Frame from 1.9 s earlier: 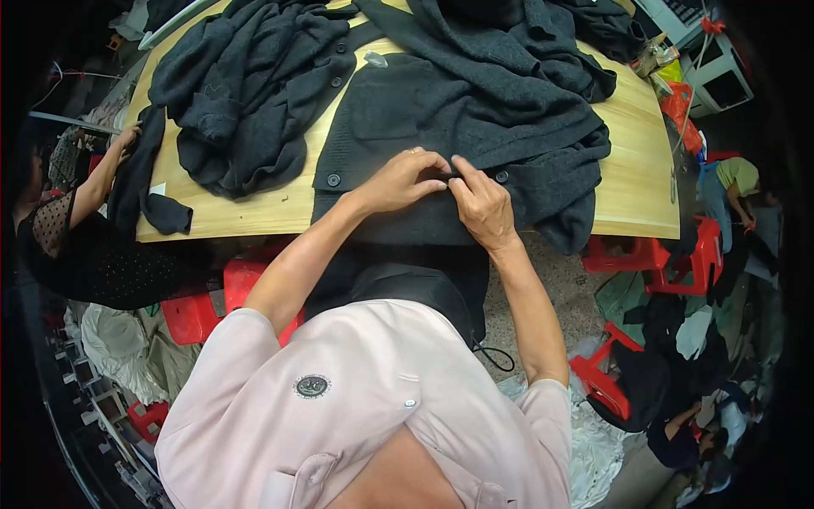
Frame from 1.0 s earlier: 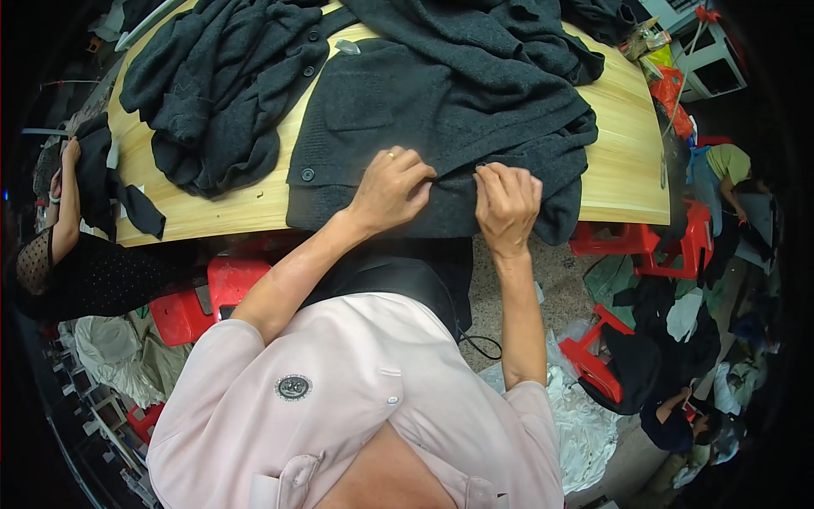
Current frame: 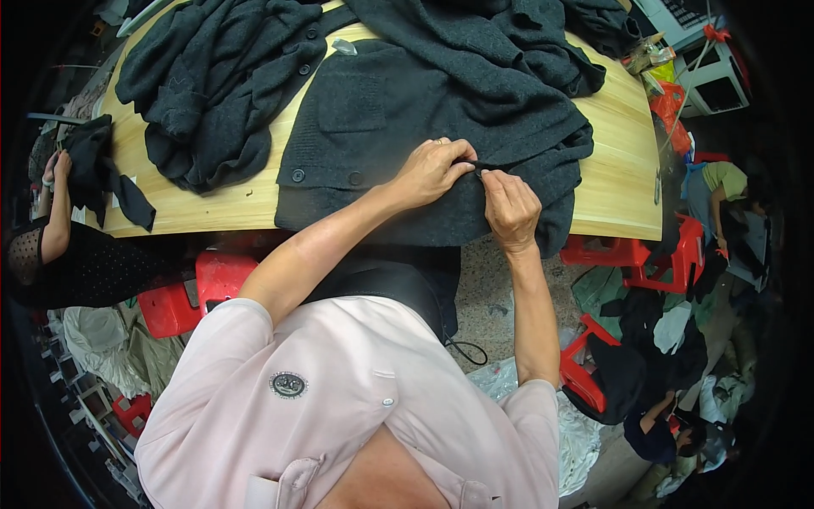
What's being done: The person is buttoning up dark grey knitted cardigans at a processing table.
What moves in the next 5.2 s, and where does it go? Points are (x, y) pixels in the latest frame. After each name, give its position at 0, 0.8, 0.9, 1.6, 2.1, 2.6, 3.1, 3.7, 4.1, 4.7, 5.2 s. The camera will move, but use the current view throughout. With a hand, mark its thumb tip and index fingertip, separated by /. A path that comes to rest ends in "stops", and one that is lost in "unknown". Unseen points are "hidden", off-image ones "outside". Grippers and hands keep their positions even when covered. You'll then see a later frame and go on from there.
dark grey knitted cardigan: (417, 140) (417, 143) (417, 142) (415, 144) (406, 135) (160, 206) (75, 206) (115, 126) stops
dark grey knitted cardigan: hidden hidden hidden hidden hidden hidden hidden (166, 66) (172, 63) (128, 25) (197, 72)
left hand: (470, 167)/(468, 156) (475, 180)/(473, 167) (468, 177)/(468, 165) (469, 174)/(473, 167) (472, 222)/(471, 166) (184, 227)/(151, 177) unknown
right hand: (489, 180)/(487, 171) (487, 178)/(489, 181) (487, 177)/(489, 181) (485, 181)/(486, 183) (516, 134)/(536, 123) (130, 347)/(75, 289) (246, 154)/(245, 99) (196, 124)/(191, 92) (185, 90)/(183, 81) (199, 114)/(226, 57) (318, 36)/(328, 20)

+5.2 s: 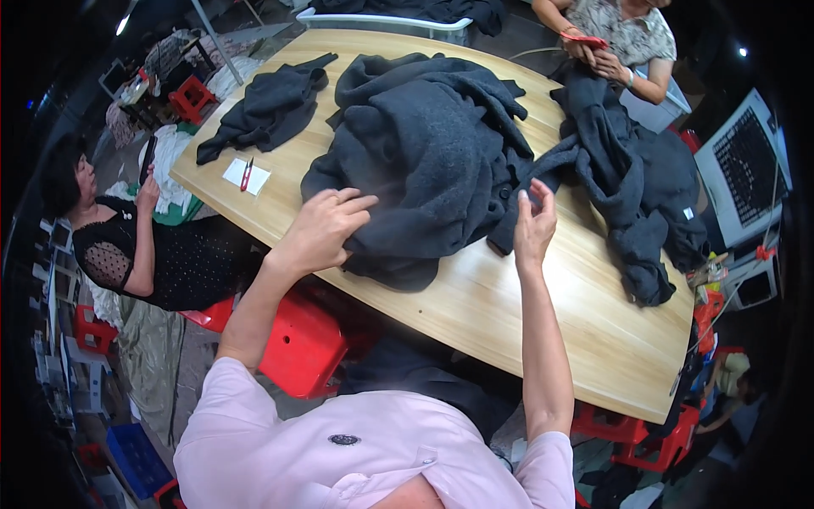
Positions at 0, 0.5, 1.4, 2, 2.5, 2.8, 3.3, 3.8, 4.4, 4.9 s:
dark grey knitted cardigan: (426, 153) (393, 143) (633, 122) (552, 317) (545, 329) (543, 328) (568, 311) (518, 266) (545, 256) (617, 331)
left hand: (350, 244)/(370, 221) (435, 278)/(445, 244) (459, 254)/(453, 197) (480, 319)/(502, 314) (460, 356)/(481, 356) (471, 380)/(489, 384) (538, 228)/(544, 222) (492, 168)/(520, 142) (418, 13)/(444, 10) outside
right hand: (519, 190)/(528, 179) (367, 94)/(370, 52) unknown

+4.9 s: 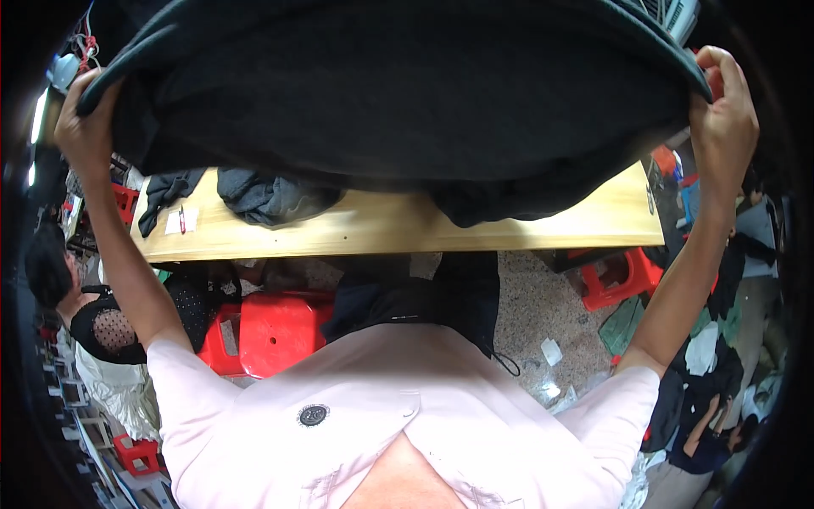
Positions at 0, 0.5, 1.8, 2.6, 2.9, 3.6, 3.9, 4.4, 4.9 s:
dark grey knitted cardigan: (401, 95) (365, 134) (487, 201) (485, 204) (480, 213) (459, 186) (459, 191) (464, 204) (465, 196)
left hand: (104, 79)/(96, 70) (59, 90)/(58, 89) (444, 171)/(441, 150) (385, 192)/(400, 177) (442, 239)/(442, 213) (477, 263)/(475, 227) (460, 289)/(467, 265) (410, 273)/(421, 249) (393, 179)/(395, 185)
right hand: (682, 62)/(693, 51) (593, 40)/(571, 13) (568, 207)/(575, 193) (565, 271)/(575, 274) (503, 290)/(500, 293) (529, 225)/(515, 218) (514, 263)/(522, 228) (555, 279)/(556, 268) (544, 192)/(557, 204)

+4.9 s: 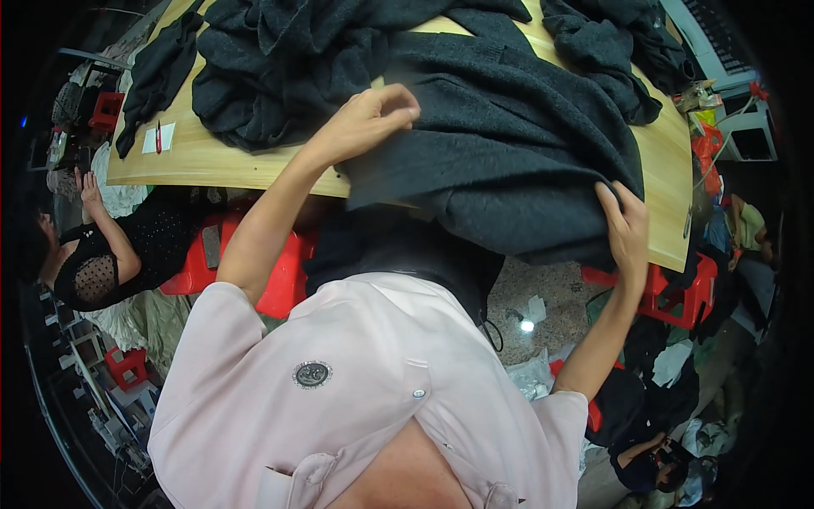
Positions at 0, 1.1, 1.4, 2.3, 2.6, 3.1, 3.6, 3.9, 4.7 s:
dark grey knitted cardigan: (502, 159) (500, 145) (501, 142) (496, 149) (501, 140) (497, 148) (496, 149) (497, 149) (515, 148)
left hand: (412, 116)/(413, 121) (414, 129)/(402, 118) (421, 103)/(418, 90) (409, 114)/(412, 106) (413, 113)/(414, 111) (413, 118)/(416, 114) (412, 133)/(417, 121) (411, 137)/(414, 126) (437, 137)/(440, 120)
right hand: (597, 187)/(605, 204) (565, 143)/(579, 136) (553, 123)/(556, 116) (578, 172)/(577, 159) (449, 139)/(448, 126) (421, 131)/(418, 130) (420, 126)/(421, 125) (422, 129)/(424, 132) (462, 149)/(469, 148)

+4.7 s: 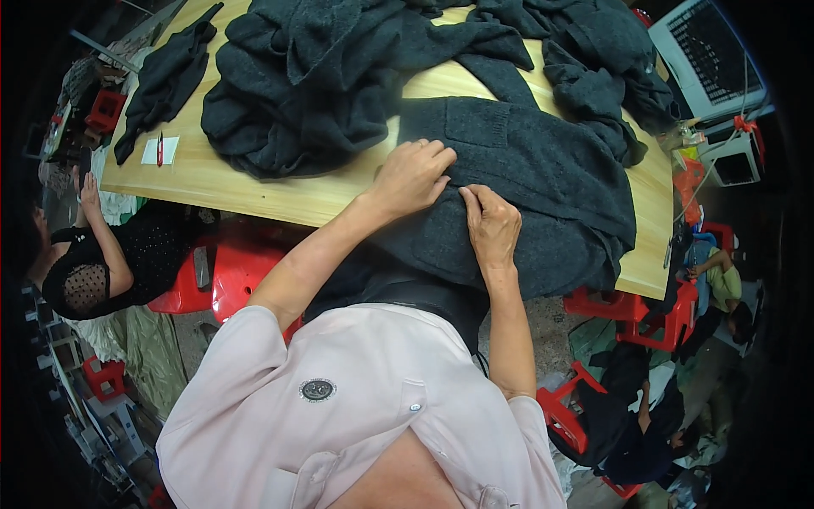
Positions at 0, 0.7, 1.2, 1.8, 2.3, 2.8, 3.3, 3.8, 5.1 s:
left hand: (443, 180)/(448, 165) (464, 175)/(464, 170) (467, 191)/(466, 177) (454, 180)/(461, 173) (456, 178)/(461, 175) (450, 197)/(448, 189) (505, 197)/(513, 193) (520, 195)/(513, 188) (507, 213)/(513, 205)
right hand: (466, 192)/(472, 192) (474, 194)/(477, 187) (479, 190)/(479, 191) (478, 189)/(483, 174) (475, 185)/(480, 185) (512, 220)/(518, 220) (513, 217)/(517, 204) (522, 211)/(523, 205) (526, 215)/(532, 211)

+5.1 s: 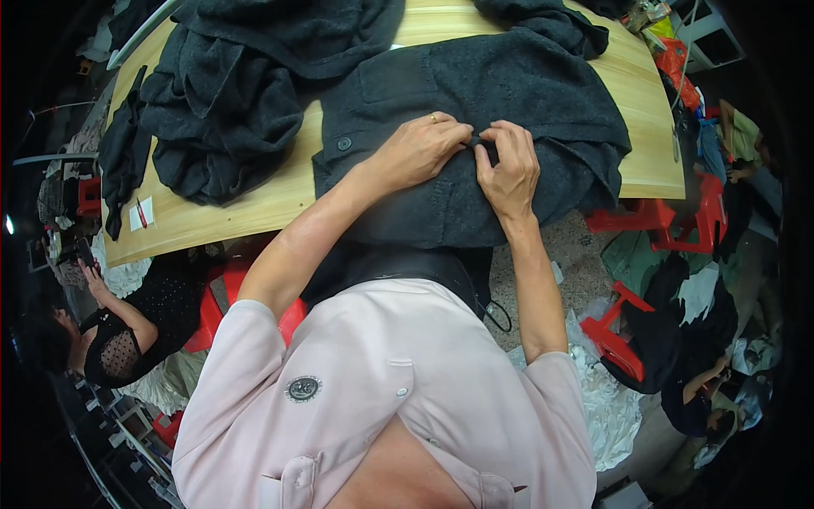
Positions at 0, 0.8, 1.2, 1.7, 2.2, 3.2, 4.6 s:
dark grey knitted cardigan: (471, 140) (474, 136) (474, 136) (473, 135) (475, 132) (384, 177) (113, 165)
left hand: (461, 149)/(465, 138) (519, 135)/(518, 131) (522, 136)/(518, 128) (519, 151)/(521, 137) (514, 136)/(517, 132) (416, 233)/(399, 163) (162, 74)/(154, 62)
right hand: (486, 143)/(490, 137) (531, 149)/(534, 138) (529, 147)/(529, 145) (528, 147)/(532, 151) (529, 145)/(528, 137) (581, 118)/(588, 84) (228, 86)/(226, 25)

